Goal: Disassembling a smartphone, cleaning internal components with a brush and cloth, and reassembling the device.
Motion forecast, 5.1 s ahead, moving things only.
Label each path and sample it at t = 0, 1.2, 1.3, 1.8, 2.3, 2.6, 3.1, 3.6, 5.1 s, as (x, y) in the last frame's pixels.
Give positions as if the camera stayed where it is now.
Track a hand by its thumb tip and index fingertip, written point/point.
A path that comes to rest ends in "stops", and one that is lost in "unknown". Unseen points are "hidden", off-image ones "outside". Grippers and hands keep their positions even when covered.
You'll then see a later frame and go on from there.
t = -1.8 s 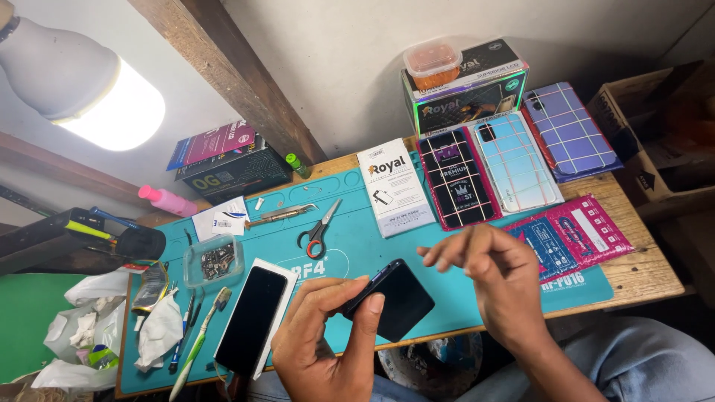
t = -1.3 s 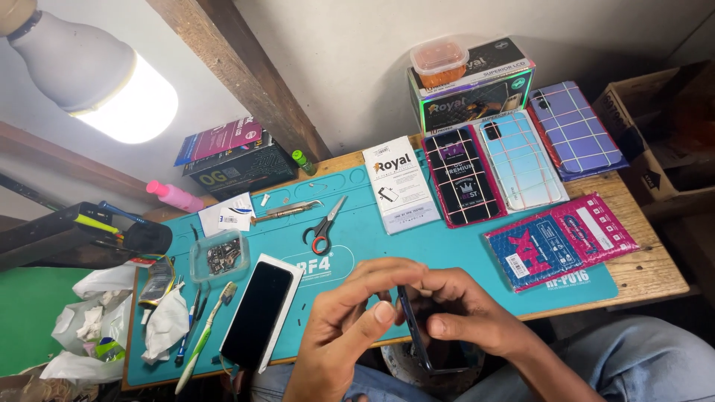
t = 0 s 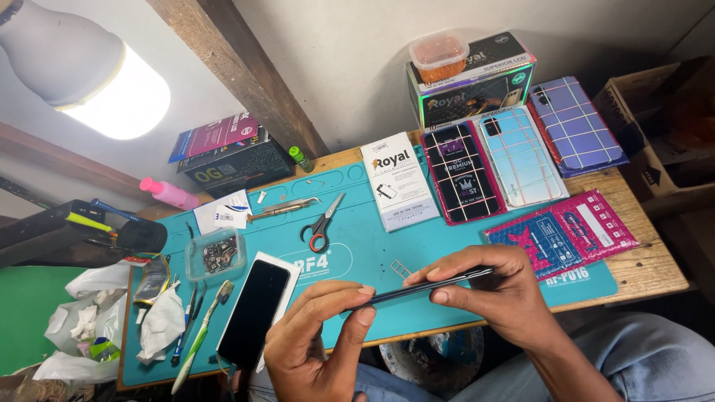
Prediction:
black Vivo smartphone: (422, 288) (430, 325) (430, 325) (436, 337) (433, 317) (438, 284) (444, 281) (447, 282) (409, 268)
left hand: (367, 304)/(368, 295) (401, 298)/(406, 261) (401, 298)/(407, 262) (409, 312)/(409, 284) (408, 304)/(399, 260) (418, 283)/(411, 282) (425, 286)/(417, 287) (422, 287)/(419, 290) (326, 272)/(327, 262)
right hand: (432, 296)/(429, 279) (418, 296)/(387, 250) (418, 298)/(384, 251) (422, 308)/(377, 271) (426, 292)/(400, 240) (433, 278)/(437, 227) (436, 284)/(450, 234) (434, 284)/(449, 234) (439, 251)/(379, 275)

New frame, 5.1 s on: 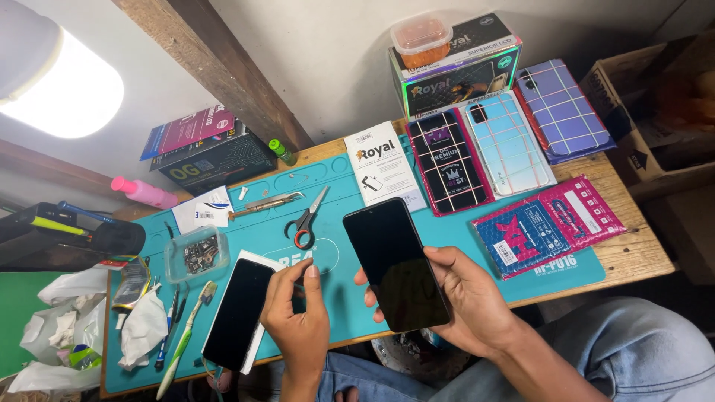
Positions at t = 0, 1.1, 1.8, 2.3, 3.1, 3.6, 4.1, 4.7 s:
black Vivo smartphone: (395, 265) (431, 245) (432, 244) (418, 262) (393, 280) (390, 290) (387, 305) (405, 284)
left hand: (311, 271)/(311, 261) (313, 269)/(318, 269) (395, 315)/(362, 286) (431, 312)/(420, 298) (376, 309)/(362, 297) (375, 299)/(342, 258) (350, 275)/(346, 258) (349, 284)/(337, 240)
right hand: (426, 247)/(364, 273) (466, 207)/(395, 221) (436, 254)/(395, 229) (449, 234)/(382, 247) (407, 288)/(399, 239) (403, 293)/(393, 244) (400, 312)/(389, 261) (413, 275)/(403, 231)

